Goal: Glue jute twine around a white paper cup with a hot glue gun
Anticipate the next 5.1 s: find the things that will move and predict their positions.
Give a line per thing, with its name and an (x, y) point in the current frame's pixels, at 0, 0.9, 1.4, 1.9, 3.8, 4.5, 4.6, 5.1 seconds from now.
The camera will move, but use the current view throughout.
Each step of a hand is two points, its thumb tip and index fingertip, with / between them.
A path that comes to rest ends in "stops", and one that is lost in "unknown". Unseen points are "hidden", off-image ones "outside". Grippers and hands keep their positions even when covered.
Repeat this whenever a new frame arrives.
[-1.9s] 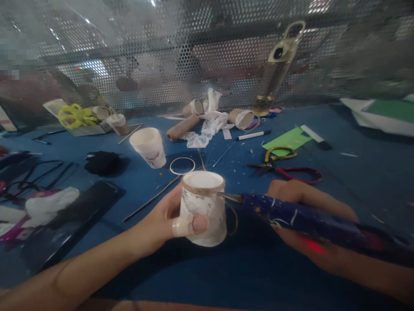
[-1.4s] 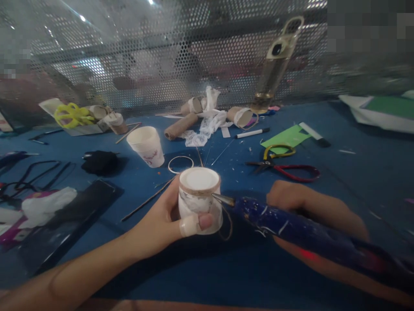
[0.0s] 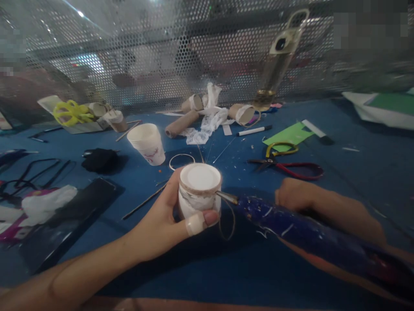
white paper cup with twine band: (200, 195) (200, 198) (202, 197) (201, 201) stops
blue hot glue gun: (320, 241) (321, 242) (321, 244) (328, 243) (323, 250) (324, 245) (325, 244) (325, 241)
jute twine: (232, 226) (231, 225) (230, 227) (225, 226) (219, 231) (211, 227) (206, 227) (207, 226)
right hand: (272, 207)/(291, 227) (277, 208)/(294, 222) (278, 205)/(293, 223) (283, 204)/(298, 219) (292, 211)/(295, 227) unknown

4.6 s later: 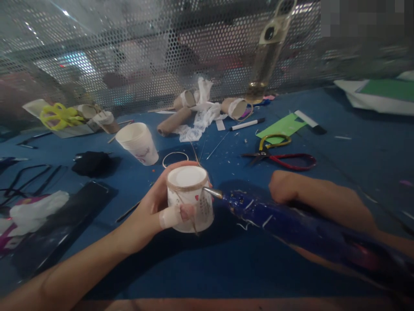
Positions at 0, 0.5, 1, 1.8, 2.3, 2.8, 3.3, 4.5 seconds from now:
white paper cup with twine band: (190, 199) (190, 198) (188, 200) (187, 203) (187, 197) (193, 190) (195, 187) (193, 191)
blue hot glue gun: (310, 233) (311, 230) (311, 228) (310, 225) (302, 219) (302, 230) (283, 238) (305, 200)
jute twine: (193, 225) (194, 223) (187, 225) (181, 228) (185, 223) (200, 231) (209, 199) (229, 197)
left hand: (192, 204)/(197, 167) (197, 202)/(194, 170) (194, 203)/(197, 175) (186, 204)/(200, 177) (193, 197)/(196, 172) (210, 198)/(196, 166) (210, 205)/(197, 165) (210, 195)/(197, 167)
right hand: (281, 203)/(283, 215) (269, 203)/(281, 213) (270, 204)/(282, 213) (270, 203)/(286, 213) (265, 206)/(280, 212) (234, 235)/(246, 220) (228, 272)/(240, 254) (240, 198)/(251, 190)

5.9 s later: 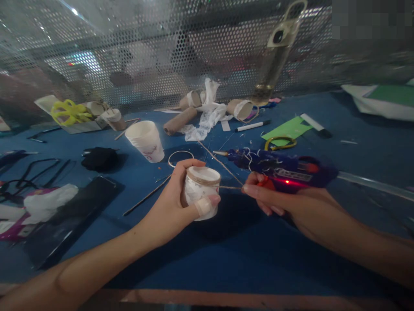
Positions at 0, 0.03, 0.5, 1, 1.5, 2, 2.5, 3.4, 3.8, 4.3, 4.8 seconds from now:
white paper cup with twine band: (202, 193) (202, 193) (205, 195) (208, 199) (211, 200) (215, 204) (218, 207) (221, 210) (220, 213) (217, 205) (219, 208)
jute twine: (237, 187) (237, 187) (238, 187) (240, 187) (240, 187) (242, 190) (242, 192) (242, 193) (242, 196) (241, 185) (241, 185)
left hand: (222, 196)/(205, 168) (222, 196)/(205, 169) (223, 202)/(209, 170) (224, 205)/(211, 171) (227, 208)/(214, 174) (230, 212)/(219, 176) (230, 214)/(223, 178) (237, 219)/(228, 182) (234, 222)/(228, 179) (237, 199)/(224, 173) (237, 202)/(226, 175)

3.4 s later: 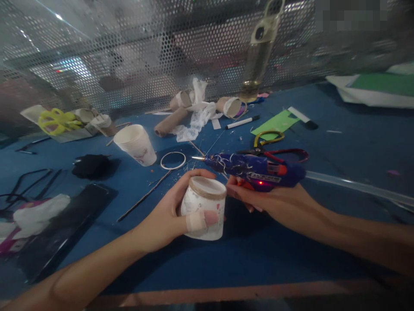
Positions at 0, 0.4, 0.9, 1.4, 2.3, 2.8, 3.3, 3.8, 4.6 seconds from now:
white paper cup with twine band: (204, 208) (204, 212) (202, 204) (204, 207) (200, 192) (197, 191) (188, 190) (187, 190) (183, 184)
blue hot glue gun: (259, 171) (261, 173) (265, 169) (268, 171) (272, 178) (279, 182) (294, 198) (290, 211) (288, 209)
jute twine: (224, 190) (225, 193) (223, 183) (224, 182) (216, 179) (207, 158) (206, 169) stops
left hand: (218, 216)/(213, 180) (216, 219)/(213, 178) (217, 197)/(210, 172) (217, 199)/(212, 173) (213, 193)/(209, 170) (211, 198)/(204, 171) (186, 196)/(196, 167) (185, 200)/(193, 167) (193, 196)/(190, 166)
right hand: (219, 193)/(231, 190) (219, 191)/(234, 187) (222, 184)/(236, 181) (228, 182)/(230, 177) (228, 188)/(229, 187) (232, 194)/(231, 186) (248, 195)/(262, 202) (250, 201)/(261, 204) (255, 191)/(265, 200)

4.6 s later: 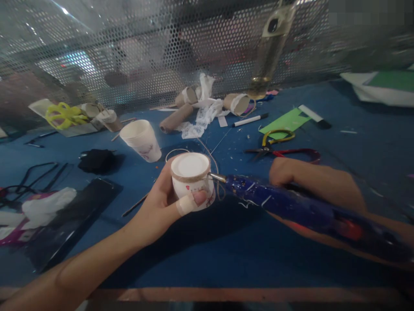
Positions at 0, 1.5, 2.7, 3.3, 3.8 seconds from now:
right hand: (269, 191)/(281, 201) (270, 196)/(284, 204) (280, 195)/(282, 204) (270, 195)/(284, 204) (272, 197)/(280, 203)

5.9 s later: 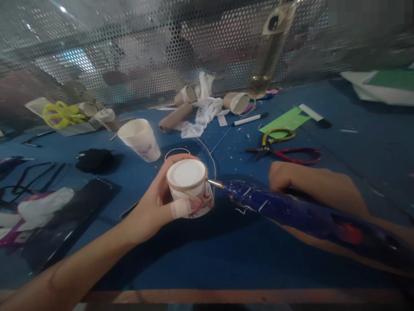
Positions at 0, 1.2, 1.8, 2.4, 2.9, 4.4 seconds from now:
white paper cup with twine band: (190, 188) (189, 188) (194, 191) (201, 192) (194, 187) (196, 186)
blue hot glue gun: (307, 217) (308, 217) (298, 217) (279, 226) (274, 210) (285, 195)
jute twine: (213, 163) (212, 163) (203, 160) (207, 156) (216, 200) (225, 195)
left hand: (202, 206)/(196, 163) (197, 208)/(194, 162) (212, 207)/(202, 169) (226, 212)/(210, 169) (219, 195)/(201, 162) (217, 195)/(200, 168)
right hand: (271, 197)/(284, 208) (267, 197)/(282, 205) (245, 206)/(254, 202) (235, 211)/(251, 215) (224, 215)/(237, 200) (233, 195)/(249, 190)

